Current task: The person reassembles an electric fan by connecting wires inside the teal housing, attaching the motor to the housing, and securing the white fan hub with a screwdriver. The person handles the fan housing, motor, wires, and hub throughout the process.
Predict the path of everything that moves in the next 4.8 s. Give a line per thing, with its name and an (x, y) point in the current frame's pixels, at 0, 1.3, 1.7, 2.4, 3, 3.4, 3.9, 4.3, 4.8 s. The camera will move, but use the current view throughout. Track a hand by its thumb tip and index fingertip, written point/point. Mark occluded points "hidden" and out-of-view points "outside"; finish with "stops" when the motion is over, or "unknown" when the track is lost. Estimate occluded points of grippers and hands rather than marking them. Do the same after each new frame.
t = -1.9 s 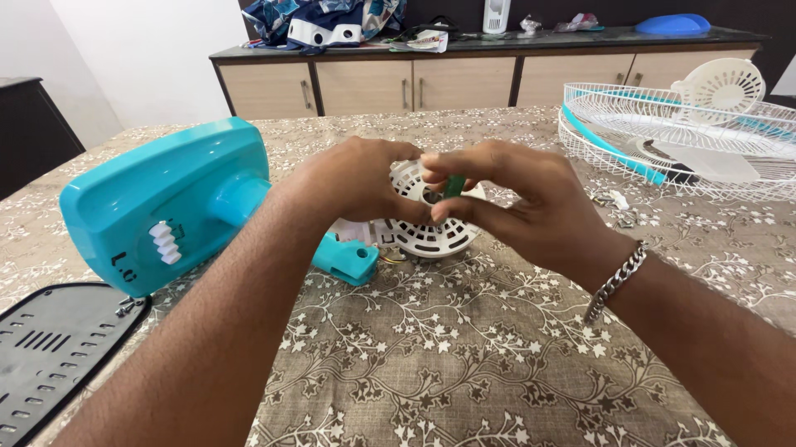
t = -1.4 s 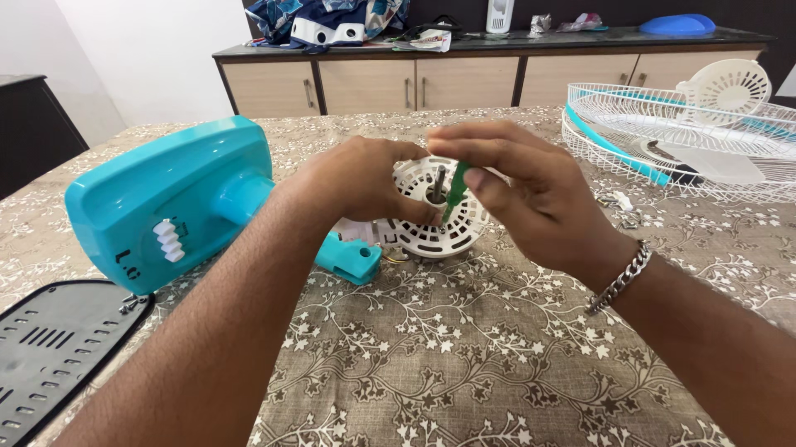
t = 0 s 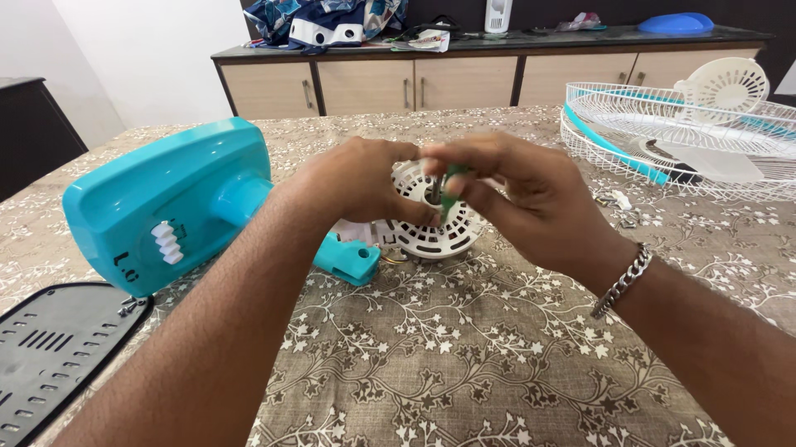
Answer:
green screwdriver: (450, 192) (527, 240) stops
left hand: (436, 233)/(419, 156) (431, 242)/(419, 159) (433, 243)/(419, 160) (430, 289)/(409, 171) (429, 287)/(403, 171) (422, 292)/(408, 169) (425, 296)/(415, 149) (416, 294)/(421, 159) (419, 281)/(416, 134)
right hand: (454, 199)/(434, 163) (425, 271)/(429, 223) (431, 270)/(440, 225) (435, 268)/(446, 228) (432, 269)/(448, 221) (430, 272)/(445, 220) (429, 271)/(448, 218) (430, 270)/(446, 214) (429, 271)/(449, 207)

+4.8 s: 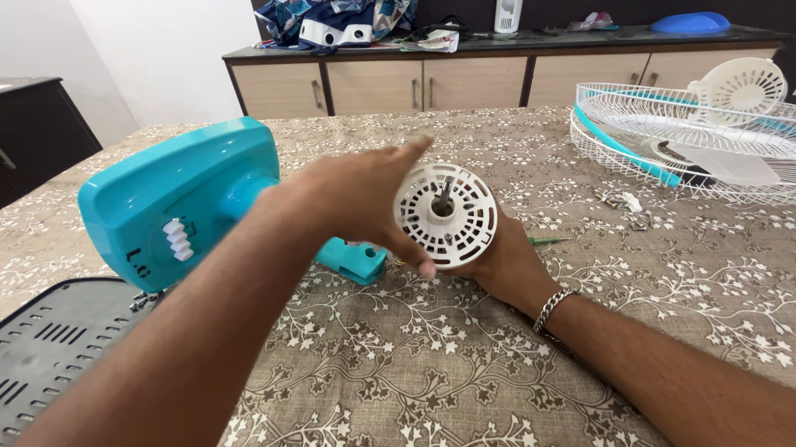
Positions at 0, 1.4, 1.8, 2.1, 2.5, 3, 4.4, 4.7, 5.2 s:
teal fan base housing: (198, 204) (203, 205) (206, 203) stops
small metal screw: hidden hidden hidden hidden hidden hidden hidden (452, 173) (437, 194)
left hand: (427, 280)/(426, 134) (413, 265)/(398, 223) (399, 265)/(393, 231) (391, 254)/(390, 229) (396, 255)/(392, 227) (392, 253)/(389, 226) stops
right hand: (437, 271)/(457, 207) (439, 265)/(466, 201) (441, 268)/(464, 193) (446, 266)/(463, 209) (497, 230)/(502, 184) (629, 229)/(631, 223) (515, 152)/(505, 152) (462, 175)/(457, 164) (449, 197)/(442, 178)

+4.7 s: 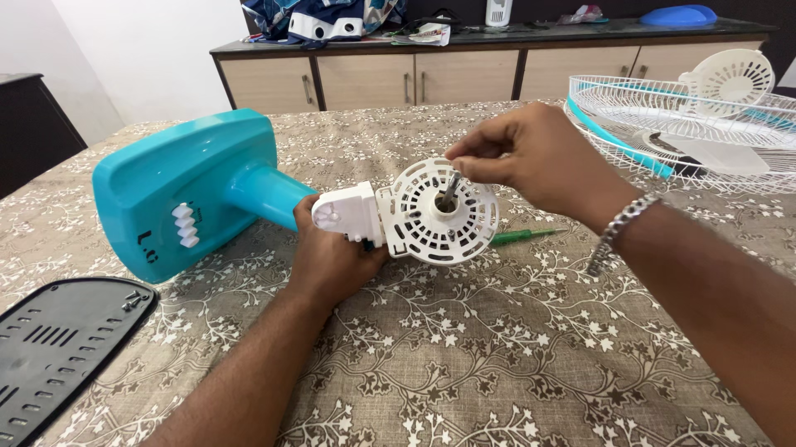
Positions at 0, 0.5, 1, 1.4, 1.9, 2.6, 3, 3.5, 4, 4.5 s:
small metal screw: (451, 165) (436, 187) hidden hidden hidden hidden hidden (451, 169) (435, 184) (436, 183)
right hand: (461, 167)/(456, 157) (448, 190)/(441, 171) (468, 138)/(460, 138) (481, 263)/(474, 155) (449, 281)/(461, 180) (466, 205)/(490, 157) (512, 138)/(495, 147) (463, 164)/(454, 156) (451, 187)/(438, 174) (451, 191)/(440, 175)

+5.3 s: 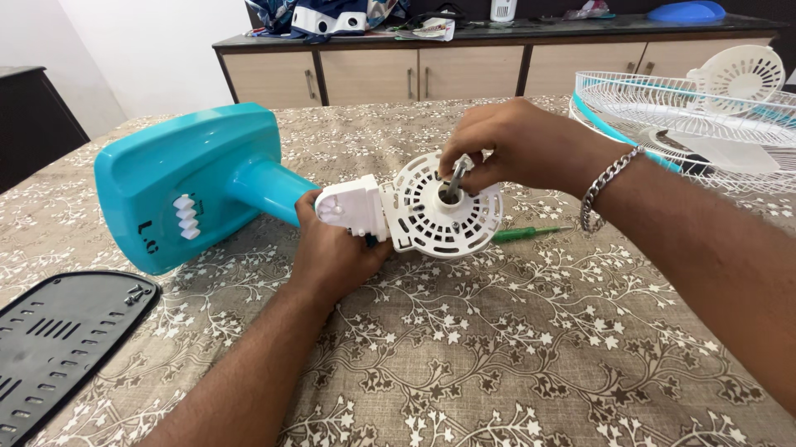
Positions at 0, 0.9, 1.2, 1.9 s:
right hand: (456, 187)/(447, 175) (450, 181)/(438, 168) (456, 182)/(442, 170) (451, 186)/(430, 172)

